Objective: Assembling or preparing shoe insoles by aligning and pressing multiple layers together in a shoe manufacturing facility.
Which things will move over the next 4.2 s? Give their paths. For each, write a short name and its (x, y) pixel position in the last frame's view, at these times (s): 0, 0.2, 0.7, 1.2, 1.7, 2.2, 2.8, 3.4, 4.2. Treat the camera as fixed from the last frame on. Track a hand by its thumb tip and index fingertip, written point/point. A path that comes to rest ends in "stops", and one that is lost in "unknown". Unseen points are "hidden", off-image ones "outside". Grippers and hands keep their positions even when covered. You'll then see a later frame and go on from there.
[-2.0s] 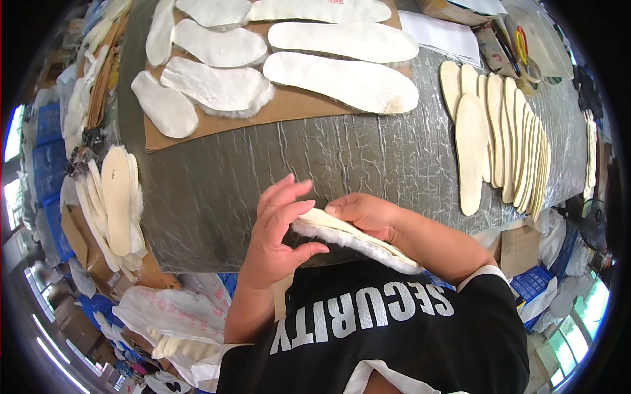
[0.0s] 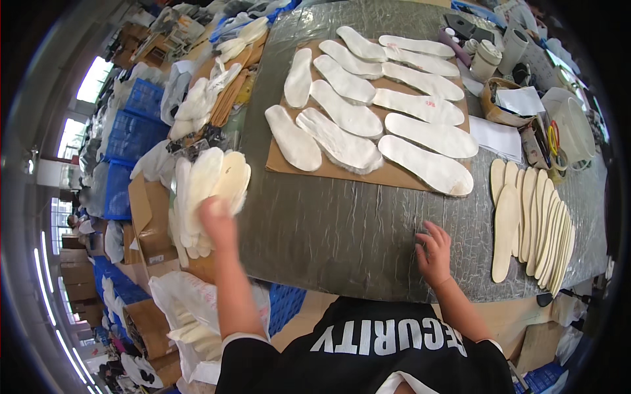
white fleece insole layer: (294, 140) (291, 135) (387, 245) (460, 261) (460, 261) (460, 261) (466, 259) hidden hidden
cream foam insole base: (505, 231) (505, 231) (502, 225) (486, 233) (457, 243) (418, 257) (425, 257) stops
left hand: (231, 206)/(221, 200) (308, 172)/(305, 170) (411, 254)/(407, 247) (466, 213)/(471, 233) (421, 287)/(415, 231) (377, 293)/(386, 254) (380, 294)/(391, 254) stops
right hand: (421, 248)/(423, 237) (398, 254)/(398, 242) (471, 262)/(481, 254) (479, 266)/(477, 268) (438, 272)/(436, 258) (428, 268)/(418, 256) (430, 267)/(419, 258) (430, 268)/(420, 255) (431, 265)/(426, 258)

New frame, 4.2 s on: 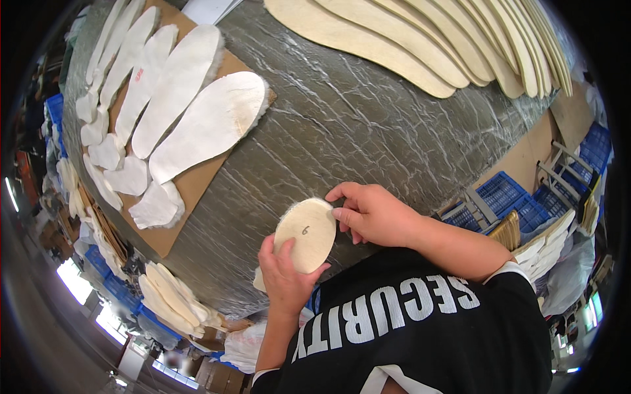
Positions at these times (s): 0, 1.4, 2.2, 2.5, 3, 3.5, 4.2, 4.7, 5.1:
white fleece insole layer: hidden (240, 250) (227, 276) (232, 273) (232, 269) (232, 270) (226, 286) (220, 277) (220, 275)
cream foam insole base: (301, 239) (249, 266) (228, 295) (227, 295) (225, 296) (225, 293) (206, 316) (214, 306) (215, 304)
left hand: (325, 268)/(290, 240) (286, 250)/(279, 247) (266, 260)/(271, 251) (265, 257)/(270, 256) (262, 259)/(267, 259) (265, 260)/(270, 260) (262, 254)/(261, 255) (260, 262)/(260, 263) (260, 261)/(258, 262)
right hand: (335, 217)/(330, 203) (336, 261)/(283, 236) (276, 262)/(269, 261) (274, 252)/(270, 247) (274, 243)/(268, 240) (274, 241)/(266, 237) (265, 276)/(270, 268) (268, 251)/(270, 245) (273, 247)/(272, 241)

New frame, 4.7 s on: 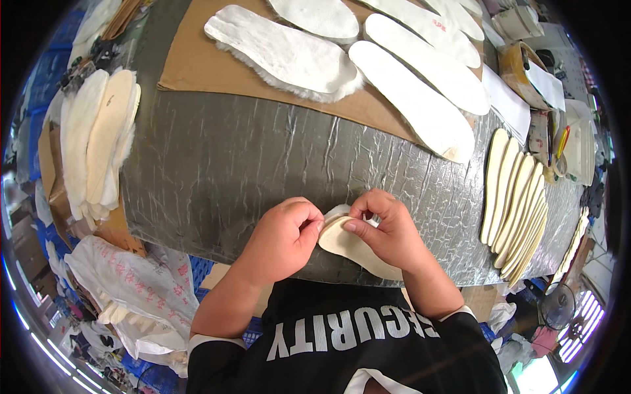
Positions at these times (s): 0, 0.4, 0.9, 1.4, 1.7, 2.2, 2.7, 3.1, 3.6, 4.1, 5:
white fleece insole layer: (340, 212) (342, 211) (347, 211) (351, 217) (342, 227) (336, 228) (337, 229) (333, 231) (356, 288) (350, 296) (339, 264)
cream foam insole base: (367, 249) (370, 249) (372, 249) (367, 247) (362, 254) (364, 257) (359, 258) (351, 257) (359, 278) (356, 289) (345, 259)
left hand: (316, 222)/(315, 224) (323, 223)/(322, 223) (325, 222)/(325, 219) (323, 230)/(324, 223) (308, 233)/(310, 226) (331, 245)/(330, 240) (323, 233)/(321, 229) (306, 241)/(301, 223) (332, 296)/(341, 250) (334, 281)/(332, 271) (313, 256)/(314, 252)
right hand: (345, 224)/(356, 222) (349, 224)/(358, 219) (350, 221)/(362, 220) (347, 242)/(354, 211) (343, 249)/(341, 229) (339, 230)/(341, 234) (343, 235)/(342, 231) (336, 241)/(342, 233) (330, 245)/(323, 257) (324, 251)/(314, 261) (349, 271)/(359, 262)

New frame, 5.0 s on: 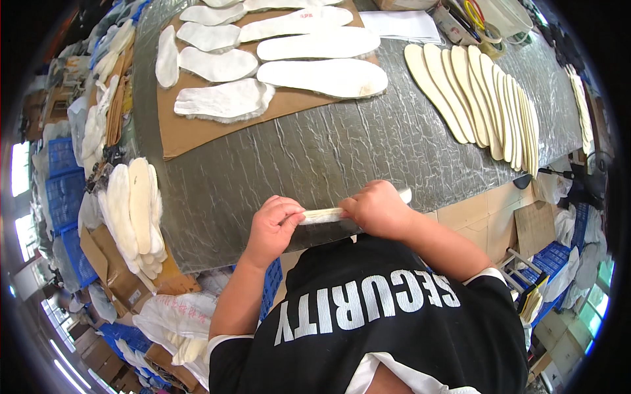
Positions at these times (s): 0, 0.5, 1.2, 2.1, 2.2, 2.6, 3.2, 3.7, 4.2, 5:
white fleece insole layer: (330, 219) (331, 204) (286, 151) (347, 155) (351, 165) (339, 203) (347, 209) (305, 236) (266, 205) (277, 190)
cream foam insole base: (333, 213) (334, 186) (297, 143) (363, 158) (364, 172) (357, 210) (332, 228) (310, 228) (296, 225) (303, 206)
left hand: (302, 218)/(300, 213) (301, 205)/(302, 201) (303, 182)/(305, 177) (335, 201)/(324, 201) (334, 211)/(324, 214) (322, 232)/(314, 234) (300, 205)/(290, 201) (230, 188)/(253, 181) (241, 232)/(250, 155) (246, 167)/(260, 169)
right hand: (345, 223)/(354, 214) (344, 212)/(339, 180) (306, 203)/(316, 138) (364, 178)/(340, 158) (390, 165)/(354, 137) (400, 170)/(384, 155) (357, 208)/(320, 189) (278, 226)/(282, 220) (267, 203)/(276, 200) (279, 185)/(287, 187)

